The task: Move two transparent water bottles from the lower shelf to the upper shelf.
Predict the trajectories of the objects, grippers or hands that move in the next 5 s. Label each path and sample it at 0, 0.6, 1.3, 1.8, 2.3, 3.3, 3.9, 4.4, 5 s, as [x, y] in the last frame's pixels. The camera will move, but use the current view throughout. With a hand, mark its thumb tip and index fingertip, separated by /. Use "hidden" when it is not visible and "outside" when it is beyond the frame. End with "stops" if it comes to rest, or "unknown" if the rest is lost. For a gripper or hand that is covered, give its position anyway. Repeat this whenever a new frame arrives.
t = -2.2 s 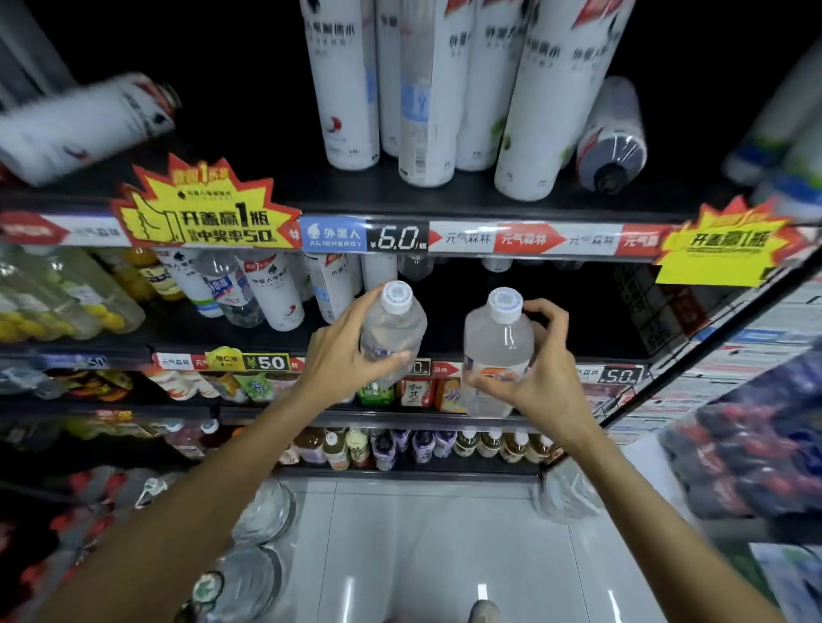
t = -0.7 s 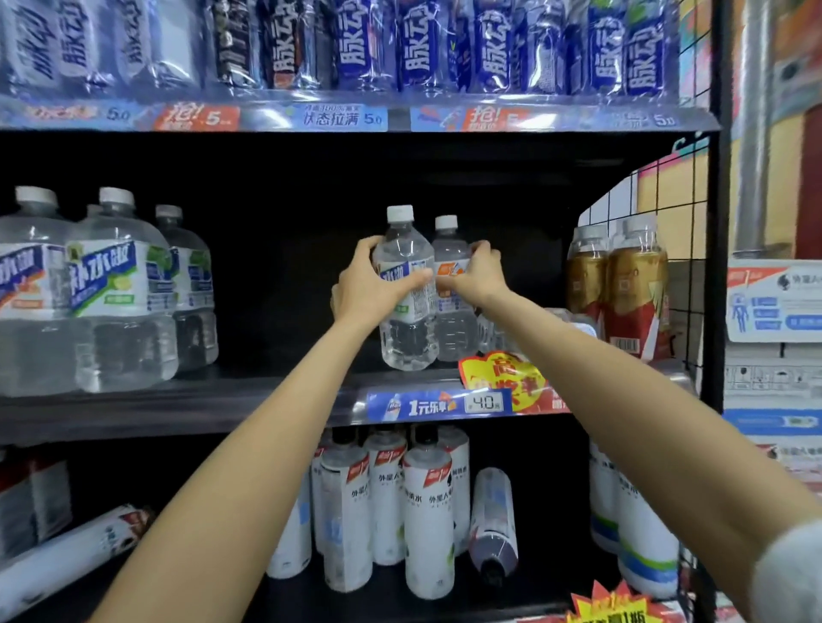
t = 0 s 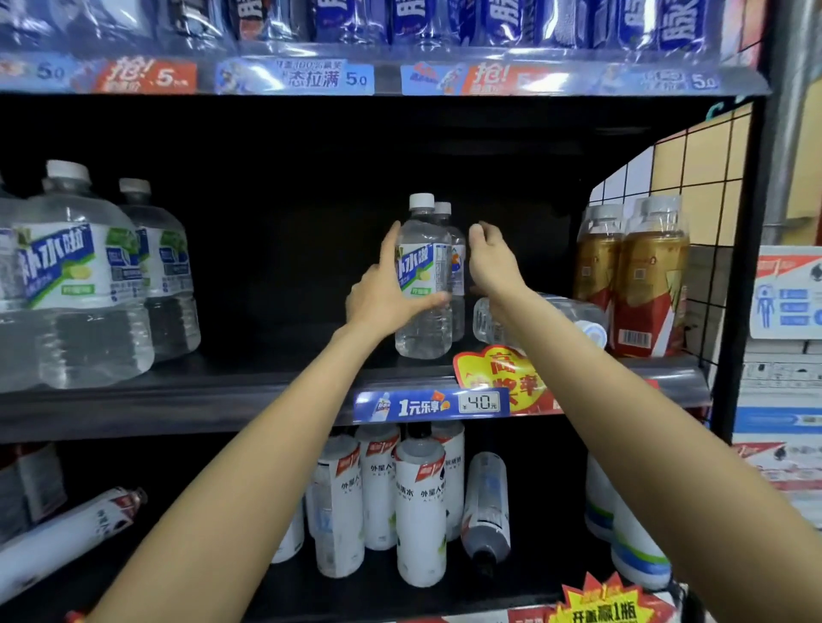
clear water bottle, green-blue label: [423, 280] [453, 278] stops
clear water bottle, orange-blue label: hidden hidden hidden outside outside outside outside outside [91, 317]
clear water bottle, orange-blue label: hidden hidden hidden [383, 621] [383, 621] outside outside outside [215, 315]
left hand: [450, 293]/[391, 220] [444, 305]/[414, 262] outside outside [374, 622]/[335, 590] outside/[346, 605] outside outside [114, 349]/[77, 288]
right hand: [475, 226]/[478, 223] [482, 280]/[489, 245] outside outside [392, 605]/[407, 571] outside/[426, 599] outside outside [188, 308]/[238, 283]

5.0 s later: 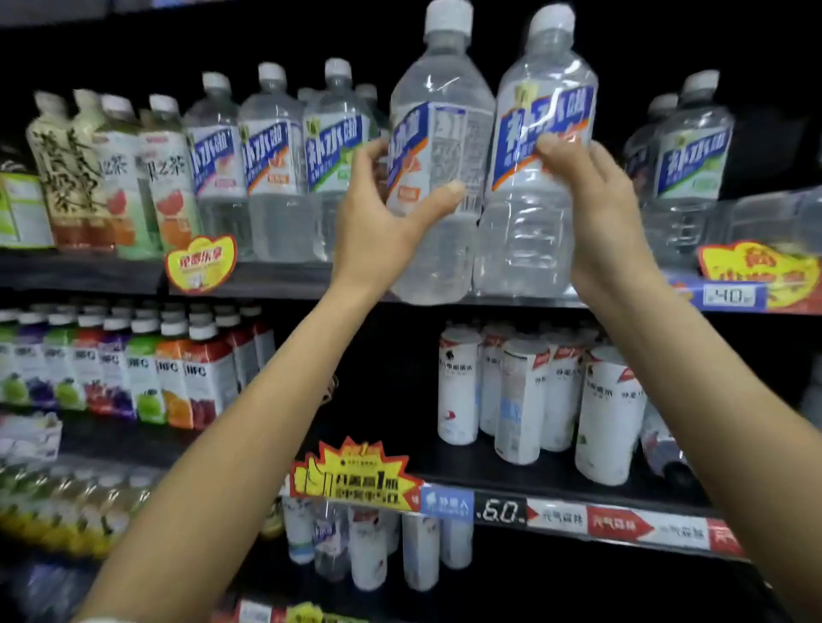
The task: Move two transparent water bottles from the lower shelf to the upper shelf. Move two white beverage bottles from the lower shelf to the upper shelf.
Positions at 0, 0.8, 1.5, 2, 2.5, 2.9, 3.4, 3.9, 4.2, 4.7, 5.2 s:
clear water bottle, orange-blue label: [437, 161] [464, 187] [472, 199] stops
clear water bottle, orange-blue label: [537, 161] [520, 188] [523, 203] stops
white beverage bottle, black cap: [421, 550] [421, 550] [421, 550] [421, 550] [421, 550] [421, 550] [424, 526] [438, 566] [429, 590] [374, 381] [368, 372]
white beverage bottle, black cap: [456, 542] [456, 542] [456, 542] [456, 542] [456, 542] [456, 542] [462, 522] [494, 612] outside [460, 414] [403, 384]
left hand: [458, 186]/[401, 147] [484, 194]/[441, 171] [484, 177]/[481, 156] [453, 505]/[458, 491] outside/[350, 593] [423, 573]/[390, 529] [441, 536]/[403, 497] [453, 604]/[427, 543] outside/[417, 540] [397, 418]/[364, 346] [389, 376]/[356, 325]
right hand: [534, 144]/[531, 144] [505, 188]/[527, 172] [513, 190]/[515, 162] [521, 529]/[509, 504] outside/[440, 612] [449, 537]/[478, 510] [444, 524]/[472, 491] outside/[505, 584] outside/[549, 571] [424, 449]/[473, 383] [377, 375]/[426, 345]

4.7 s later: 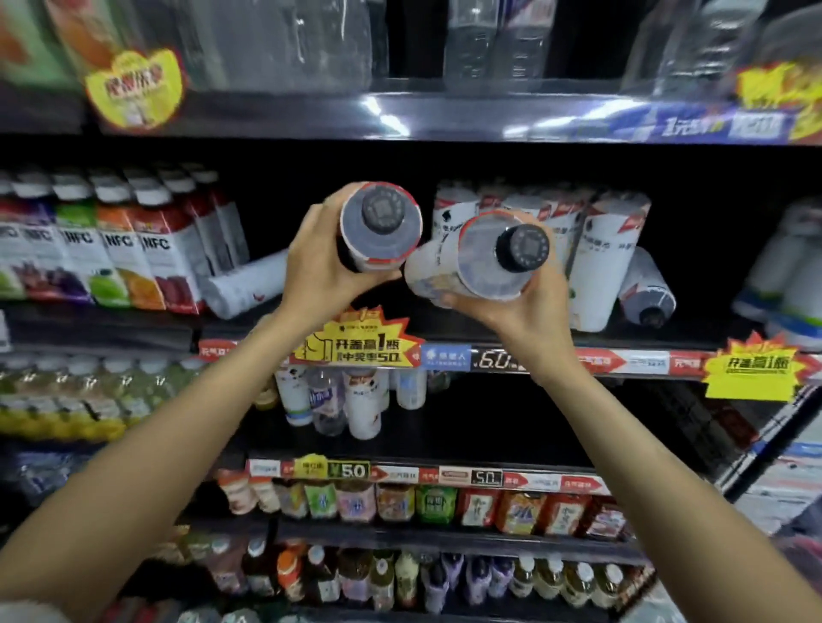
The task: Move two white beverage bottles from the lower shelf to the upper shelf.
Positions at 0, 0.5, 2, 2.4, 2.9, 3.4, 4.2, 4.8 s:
white beverage bottle, black cap: [380, 227] [349, 237] [364, 217] stops
white beverage bottle, black cap: [475, 257] [386, 246] [398, 228] stops
white beverage bottle, black cap: [363, 402] [363, 402] [363, 402] [363, 402] [363, 402] [361, 387] [368, 400] [351, 306]
white beverage bottle, black cap: [410, 388] [410, 388] [410, 388] [410, 388] [410, 388] [411, 364] [432, 408] [536, 304]
left hand: [406, 268]/[366, 189] [377, 243]/[335, 188] [356, 234]/[362, 224] [366, 402]/[372, 393] [375, 407]/[335, 375] [382, 407]/[338, 382] [389, 416]/[352, 386] [394, 355]/[332, 291]
right hand: [444, 288]/[492, 221] [367, 238]/[417, 206] [388, 264]/[389, 240] [432, 430]/[426, 410] [406, 427]/[420, 389] [394, 381]/[427, 354] [403, 441]/[434, 399] [466, 353]/[502, 313]

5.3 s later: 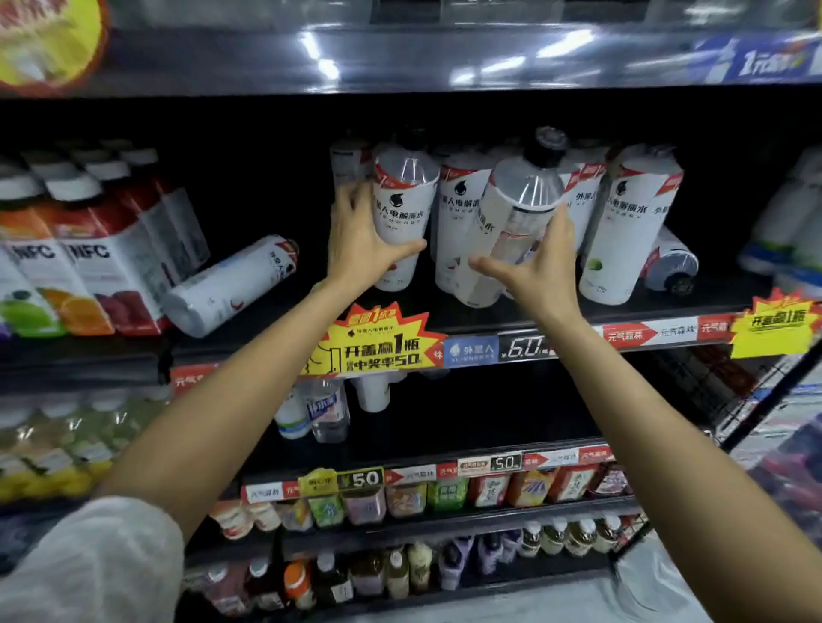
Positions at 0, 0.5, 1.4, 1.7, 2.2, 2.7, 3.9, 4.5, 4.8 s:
white beverage bottle, black cap: [403, 212] [415, 218] [420, 226] stops
white beverage bottle, black cap: [511, 225] [503, 242] [477, 233] stops
white beverage bottle, black cap: [372, 392] [372, 392] [372, 392] [372, 392] [372, 392] [383, 384] [384, 392] [462, 390] [462, 246]
white beverage bottle, black cap: [408, 374] [408, 374] [408, 374] [408, 374] [408, 374] [398, 346] [431, 388] [556, 427] [658, 277]
left hand: [426, 241]/[377, 186] [437, 224]/[386, 178] [472, 291]/[467, 267] [442, 422]/[444, 407] [399, 401]/[355, 374] [391, 392]/[356, 366] [404, 400]/[351, 373] [496, 447]/[429, 375] [502, 296]/[418, 231]
right hand: [467, 257]/[531, 198] [467, 254]/[532, 207] [515, 324]/[509, 302] [520, 440]/[511, 425] [436, 403]/[437, 383] [392, 355]/[411, 323] [414, 408]/[440, 365] [544, 453]/[565, 381] [622, 311]/[699, 247]

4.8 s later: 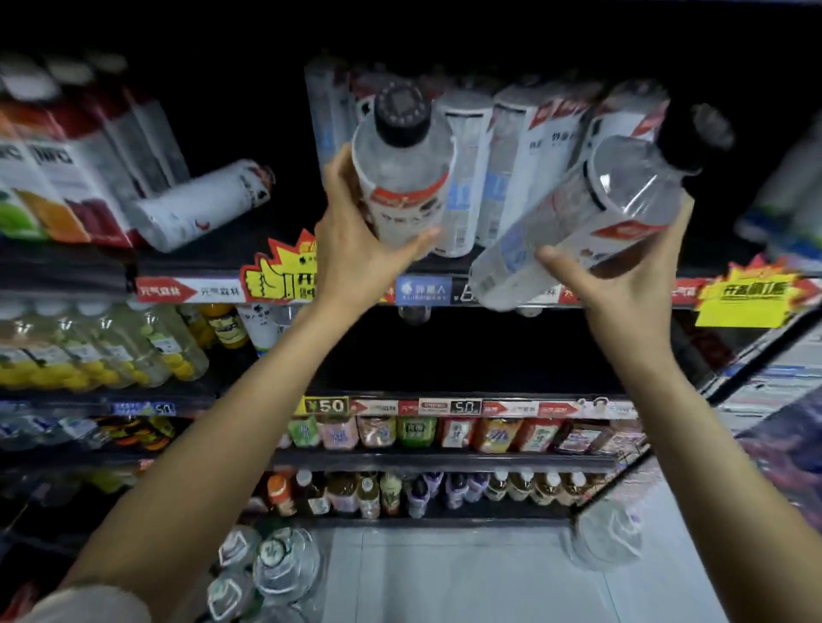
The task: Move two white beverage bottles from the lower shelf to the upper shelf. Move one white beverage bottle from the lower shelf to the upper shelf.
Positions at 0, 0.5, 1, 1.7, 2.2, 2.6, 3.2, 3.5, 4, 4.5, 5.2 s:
white beverage bottle, black cap: [402, 173] [382, 170] [385, 170] [301, 168] stops
white beverage bottle, black cap: [591, 218] [569, 171] [563, 178] [578, 176] stops
white beverage bottle, black cap: [534, 291] [534, 291] [534, 291] [534, 291] [534, 291] [534, 291] [544, 299] [565, 337] [793, 235] [784, 165] [735, 162]
left hand: [433, 227]/[351, 152] [413, 182]/[357, 131] [410, 191]/[354, 108] [430, 217]/[418, 189] [515, 349]/[512, 336] [541, 316]/[518, 285] [559, 320]/[530, 284] [570, 374]/[544, 333] [789, 311]/[739, 208] [781, 215]/[736, 140] [706, 193]/[704, 127]
right hand: [544, 250]/[633, 187] [535, 166]/[612, 121] [539, 209]/[608, 128] [550, 270]/[547, 236] [586, 372]/[576, 365] [574, 327]/[575, 304] [550, 305]/[563, 274] [561, 368]/[577, 324] [782, 269]/[806, 206] [782, 182]/[821, 119] [737, 157]/[809, 93]

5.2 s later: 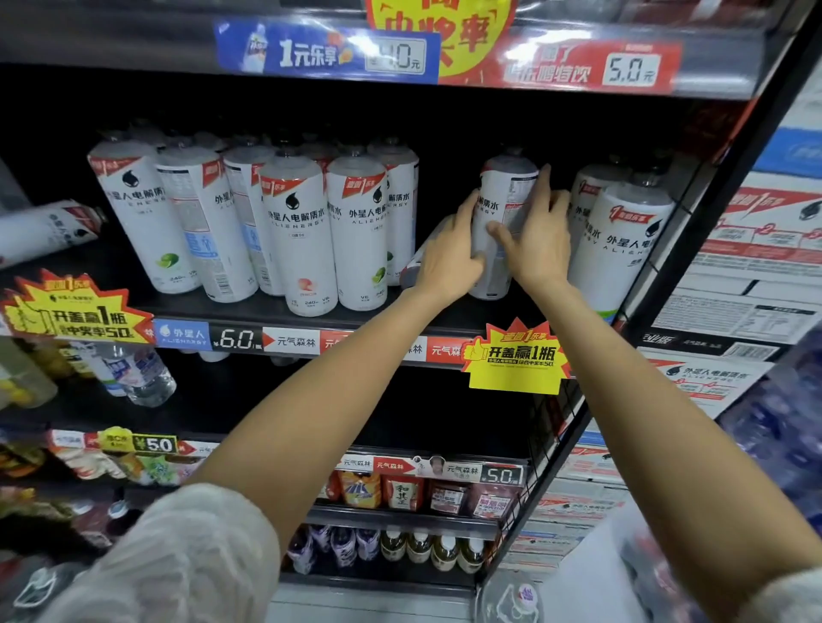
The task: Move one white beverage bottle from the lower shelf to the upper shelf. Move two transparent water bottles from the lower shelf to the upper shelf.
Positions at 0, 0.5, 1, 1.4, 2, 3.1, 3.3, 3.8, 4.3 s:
white beverage bottle, black cap: [501, 225] [483, 233] stops
clear water bottle, pink-blue label: [137, 372] [137, 372] [137, 372] [137, 372] [165, 356] outside outside outside outside
clear water bottle, pink-blue label: [275, 339] [275, 339] [275, 339] [275, 339] [280, 320] outside outside outside outside
left hand: [482, 253]/[471, 190] [399, 319]/[405, 295] [198, 435]/[193, 415] [159, 394]/[105, 371] [179, 372]/[146, 352] outside outside outside outside
right hand: [492, 221]/[548, 163] [454, 320]/[447, 293] [273, 447]/[266, 433] [217, 390]/[218, 365] [260, 330]/[307, 313] outside/[39, 290] outside/[40, 112] outside outside

